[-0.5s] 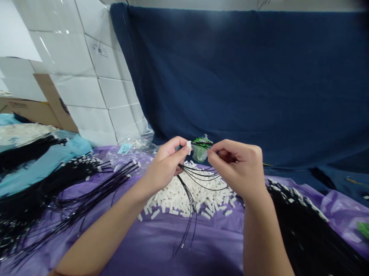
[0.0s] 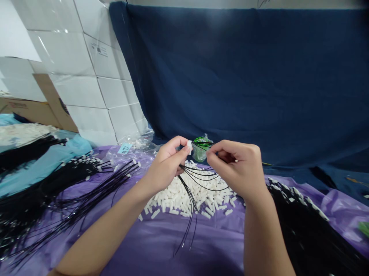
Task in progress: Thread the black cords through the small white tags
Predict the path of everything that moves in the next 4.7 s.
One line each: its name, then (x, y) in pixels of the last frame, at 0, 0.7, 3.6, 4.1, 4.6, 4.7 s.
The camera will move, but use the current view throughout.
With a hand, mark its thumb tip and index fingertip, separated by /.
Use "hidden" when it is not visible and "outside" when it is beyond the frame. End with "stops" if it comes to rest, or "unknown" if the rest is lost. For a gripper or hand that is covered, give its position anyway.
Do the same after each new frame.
looped black cord bundle with white tags: (195, 173) (195, 174) (211, 228) (210, 224) (211, 220) (211, 218)
left hand: (193, 146)/(190, 152) (195, 147)/(192, 153) (200, 204)/(198, 207) (198, 201)/(196, 203) stops

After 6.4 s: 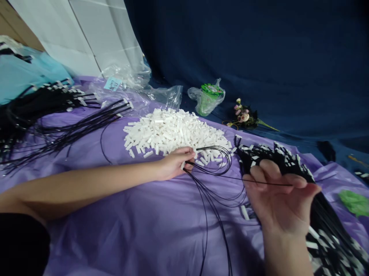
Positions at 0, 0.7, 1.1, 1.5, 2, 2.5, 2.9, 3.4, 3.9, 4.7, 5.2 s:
looped black cord bundle with white tags: (208, 168) (208, 173) (207, 174) (206, 173) (206, 174) (203, 174) (202, 173) (208, 175) (207, 172) (207, 169) (208, 172)
left hand: (199, 154)/(191, 156) (201, 159)/(198, 162) (201, 160)/(198, 163) (202, 160)/(197, 163) (202, 161)/(197, 164) (202, 162)/(197, 164) (201, 161)/(197, 163) (200, 161)/(195, 163) (198, 158)/(193, 160) stops
right hand: (315, 185)/(286, 186) (217, 171)/(214, 171) (216, 172)/(211, 171) (214, 172)/(210, 170) (213, 175)/(208, 172) (209, 173)/(206, 170) (207, 170)/(204, 168) (222, 169)/(225, 162) (232, 175)/(233, 169) (200, 186)/(199, 190) (247, 166)/(239, 164)

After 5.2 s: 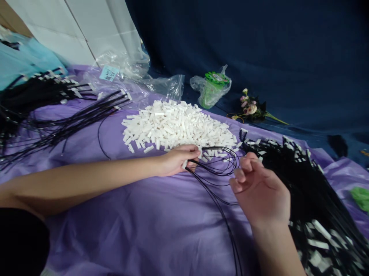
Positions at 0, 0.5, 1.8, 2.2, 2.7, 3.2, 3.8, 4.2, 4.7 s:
right hand: (256, 162)/(246, 161) (262, 163)/(260, 156) (223, 170)/(221, 171) (218, 170)/(217, 166) (213, 167)/(211, 165) (213, 166)/(211, 164) (207, 184)/(207, 186) (204, 180)/(200, 178) (203, 178)/(198, 179)

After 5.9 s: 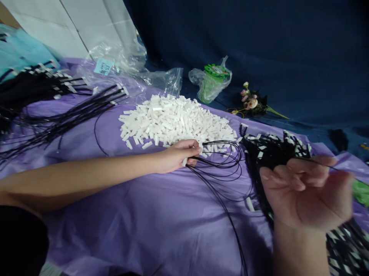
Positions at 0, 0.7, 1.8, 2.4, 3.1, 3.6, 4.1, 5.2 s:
left hand: (204, 150)/(195, 152) (205, 151)/(198, 154) (207, 154)/(199, 158) (205, 149)/(197, 153) (205, 150)/(197, 153) (205, 150)/(197, 154) (205, 150)/(197, 154) (207, 155)/(199, 159)
right hand: (353, 179)/(332, 164) (221, 168)/(218, 167) (216, 165)/(211, 165) (222, 168)/(221, 160) (206, 175)/(204, 177) (205, 177)/(199, 175) (201, 178)/(199, 181) (204, 175)/(200, 177)

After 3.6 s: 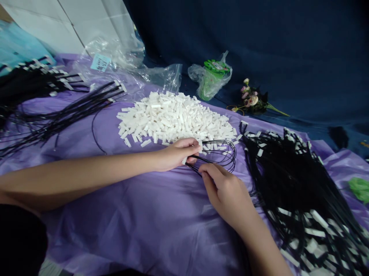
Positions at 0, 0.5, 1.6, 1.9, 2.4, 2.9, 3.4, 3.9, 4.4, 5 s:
looped black cord bundle with white tags: (212, 158) (212, 159) (214, 158) (211, 164) (215, 165) (214, 165) (210, 164) stops
right hand: (204, 175)/(198, 173) (200, 176)/(198, 179) (203, 173)/(199, 174) (229, 162)/(220, 163) (281, 149)/(272, 156) (303, 156)/(299, 162) (219, 165)/(218, 167) (217, 167)/(215, 165) (218, 165)/(217, 163) (220, 163)/(219, 167)

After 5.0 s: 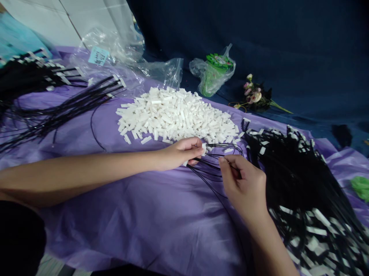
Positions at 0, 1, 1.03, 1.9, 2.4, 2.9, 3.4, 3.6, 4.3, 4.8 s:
left hand: (207, 150)/(199, 154) (207, 157)/(202, 159) (207, 157)/(202, 158) (206, 155)/(201, 157) (207, 151)/(198, 154) (205, 147)/(197, 151) (204, 143)/(195, 147) stops
right hand: (222, 161)/(220, 165) (218, 160)/(220, 173) (217, 160)/(220, 174) (213, 158)/(209, 166) (211, 161)/(209, 159) (222, 159)/(224, 154) (230, 187)/(231, 183) (225, 205)/(221, 205) (225, 176)/(218, 169) (310, 176)/(306, 184)

